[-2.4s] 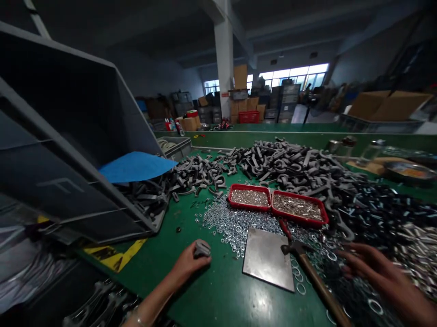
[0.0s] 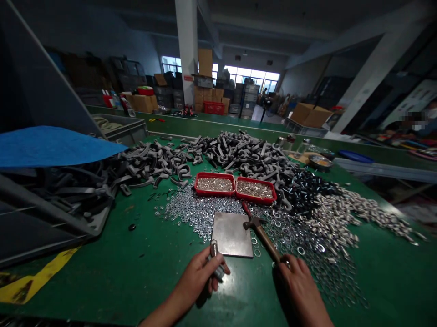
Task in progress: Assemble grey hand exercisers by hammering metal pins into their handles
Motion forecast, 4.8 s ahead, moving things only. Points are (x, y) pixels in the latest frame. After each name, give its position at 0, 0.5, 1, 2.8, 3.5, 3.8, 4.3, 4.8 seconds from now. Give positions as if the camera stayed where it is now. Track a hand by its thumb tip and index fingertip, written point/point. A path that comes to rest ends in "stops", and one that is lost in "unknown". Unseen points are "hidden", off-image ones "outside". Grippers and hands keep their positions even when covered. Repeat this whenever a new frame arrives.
wooden-handled hammer: (268, 244) (276, 255) stops
grey exerciser handle with spring: (216, 267) (232, 260) (238, 262) (226, 263) (235, 263) (234, 271) (232, 268) (239, 267)
left hand: (226, 256)/(224, 266) (233, 250)/(234, 248) (238, 253)/(240, 247) (227, 246)/(233, 245) (235, 256)/(235, 257) (235, 262)/(236, 266) (231, 259)/(234, 264) (239, 258)/(242, 257)
right hand: (282, 272)/(275, 272) (243, 255)/(236, 260) (248, 277)/(242, 264) (256, 276)/(253, 264) (244, 267)/(241, 274) (243, 271)/(238, 297) (237, 281)/(237, 288) (245, 263)/(242, 284)

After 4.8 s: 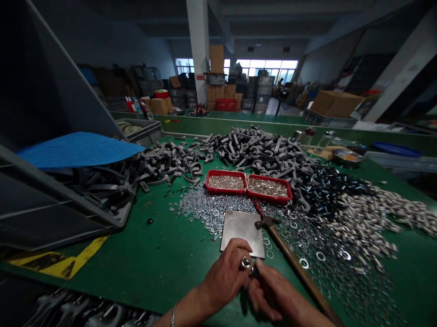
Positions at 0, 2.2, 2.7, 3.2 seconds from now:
wooden-handled hammer: (290, 257) (284, 238) hidden hidden
grey exerciser handle with spring: (249, 267) (240, 230) (243, 232) (243, 235)
left hand: (249, 259)/(252, 258) (265, 187)/(262, 185) (247, 218)/(246, 218) (248, 225)/(247, 227)
right hand: (255, 265)/(252, 286) (289, 251)/(287, 250) unknown

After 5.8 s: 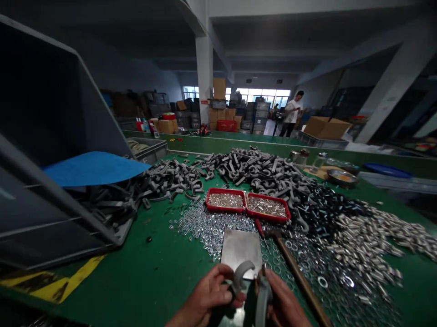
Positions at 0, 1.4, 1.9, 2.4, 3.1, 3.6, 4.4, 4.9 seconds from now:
wooden-handled hammer: (295, 269) (295, 269) (295, 269) (295, 269) (295, 269) (273, 243) (266, 244) hidden
grey exerciser handle with spring: hidden (261, 322) (237, 247) (237, 247) (241, 250) (243, 255) (243, 256) (239, 257)
grey hooked exerciser handle: (239, 280) (250, 314) (238, 259) (238, 259) (238, 259) (239, 263) (238, 260) (242, 258)
left hand: (231, 292)/(233, 272) outside/(250, 307) (251, 223)/(248, 222) (257, 201)/(257, 202) (233, 234)/(232, 237) (239, 240)/(237, 243) (239, 258)/(240, 236) (243, 246)/(234, 228)

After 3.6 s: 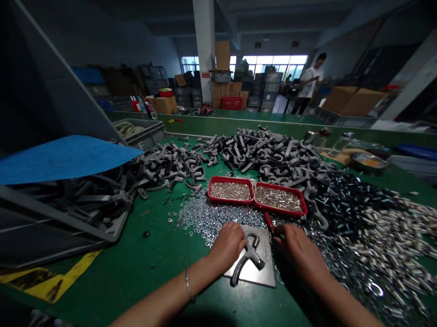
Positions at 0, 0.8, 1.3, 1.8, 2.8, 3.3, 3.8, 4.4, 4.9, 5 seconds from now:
wooden-handled hammer: (283, 237) (276, 240) hidden hidden (328, 267) stops
red-handled tool: (269, 223) (269, 223) (269, 223) (269, 226) (269, 232) (264, 234) (268, 236) (261, 240) (286, 222) (286, 227)
grey exerciser handle with spring: (250, 253) (249, 254) (245, 256) (226, 240) (238, 274) (239, 275) (240, 274) (241, 275) (239, 271) (240, 268)
grey hooked exerciser handle: (244, 260) (244, 257) (248, 257) (239, 253) (258, 273) (258, 277) (259, 280) (257, 280) (257, 271) (257, 269)
left hand: (246, 239)/(244, 241) (246, 260)/(246, 235) (251, 249)/(240, 225) (229, 244)/(229, 232) (246, 261)/(247, 245) (243, 268)/(246, 244) (245, 271)/(245, 245) (244, 267)/(244, 245) (244, 253)/(243, 247) (239, 240)/(240, 243)
right hand: (278, 241)/(278, 234) (288, 263)/(272, 239) unknown

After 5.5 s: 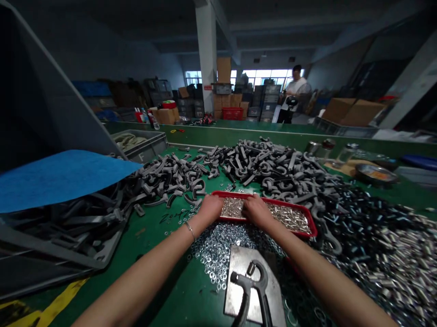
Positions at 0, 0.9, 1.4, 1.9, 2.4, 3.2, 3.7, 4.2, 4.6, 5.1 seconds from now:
wooden-handled hammer: (345, 303) (345, 303) (345, 303) (345, 303) (331, 285) (279, 306) (289, 305) (299, 303) (296, 306) (295, 306)
grey exerciser handle with spring: (244, 296) (243, 304) (244, 307) (244, 310) (242, 324) (243, 303) stops
grey hooked exerciser handle: (263, 297) (264, 306) (266, 315) (266, 319) (265, 308) stops
left hand: (219, 204)/(221, 205) (253, 282)/(250, 283) (255, 285)/(250, 284) (252, 284)/(248, 287) (257, 295)/(252, 292) (225, 209)/(222, 203) (232, 220)/(236, 219) (250, 257)/(252, 262) (254, 256)/(253, 263) (255, 258)/(254, 265)
right hand: (242, 209)/(246, 210) (251, 221)/(253, 225) (260, 288)/(259, 292) (258, 292)/(252, 291) (345, 313)/(338, 296) outside unknown

